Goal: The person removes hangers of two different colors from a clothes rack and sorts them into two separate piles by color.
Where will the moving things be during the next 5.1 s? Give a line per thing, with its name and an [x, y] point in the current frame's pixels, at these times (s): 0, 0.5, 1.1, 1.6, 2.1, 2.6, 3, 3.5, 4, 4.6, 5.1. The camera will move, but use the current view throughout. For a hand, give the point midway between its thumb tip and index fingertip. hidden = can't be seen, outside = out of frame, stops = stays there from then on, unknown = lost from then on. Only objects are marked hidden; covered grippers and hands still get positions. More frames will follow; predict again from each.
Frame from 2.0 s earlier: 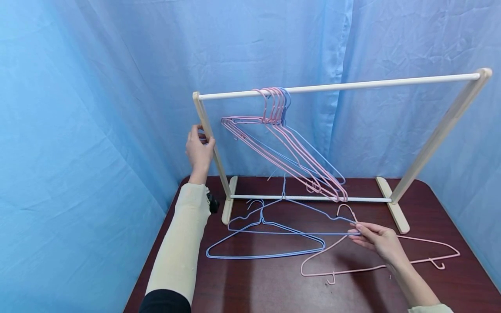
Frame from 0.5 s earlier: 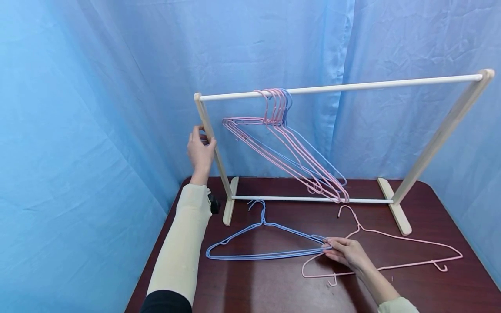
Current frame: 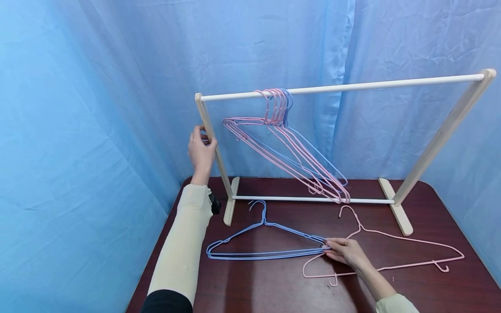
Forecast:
light blue wire hanger: [293, 152] [293, 152] [293, 152] [293, 152] [292, 153] [291, 154] [298, 150] [313, 147] [326, 156] [334, 170] [326, 187]
right hand: [327, 242] [333, 240] [341, 224] [349, 194] [348, 185] [348, 185] [359, 180] [381, 179] [396, 190] [407, 204] [398, 213]

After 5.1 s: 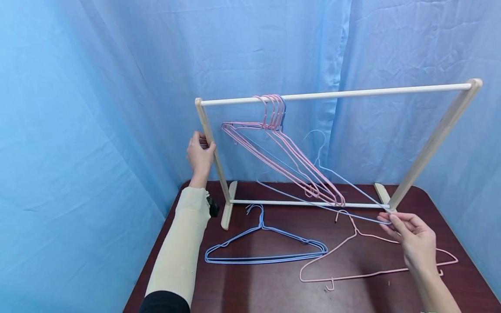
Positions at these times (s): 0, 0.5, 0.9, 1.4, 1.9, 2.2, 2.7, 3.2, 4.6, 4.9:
light blue wire hanger: [322, 190] [303, 207] [292, 217] [276, 230] [266, 241] stops
right hand: [392, 215] [374, 223] [361, 228] [342, 234] [328, 242] [325, 243] [325, 243] [328, 239] [338, 198] [342, 197]

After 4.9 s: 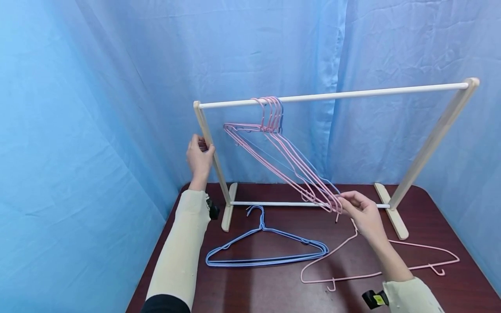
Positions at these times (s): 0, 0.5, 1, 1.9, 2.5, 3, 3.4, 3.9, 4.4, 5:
blue wire hanger with notched shoulders: [286, 160] [291, 158] [301, 149] [327, 156] [325, 174] [318, 190] [307, 203] [289, 218] [274, 232] [265, 241]
right hand: [341, 198] [352, 188] [370, 185] [399, 199] [395, 211] [382, 220] [373, 225] [359, 232] [341, 238] [328, 241]

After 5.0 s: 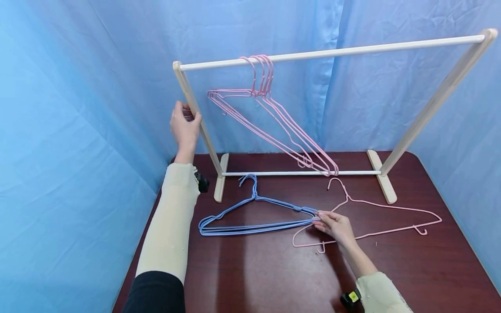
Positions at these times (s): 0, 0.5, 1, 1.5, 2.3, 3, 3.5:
right hand: [321, 211] [318, 212] [318, 213] [323, 205] [330, 180] [336, 174] unknown

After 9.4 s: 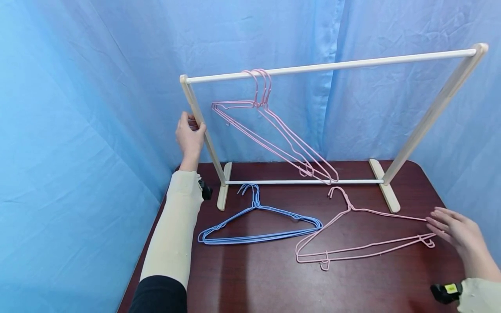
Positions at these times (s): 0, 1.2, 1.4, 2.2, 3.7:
pink wire hanger with small hooks: [276, 140] [276, 140] [276, 140] [277, 139] [324, 129]

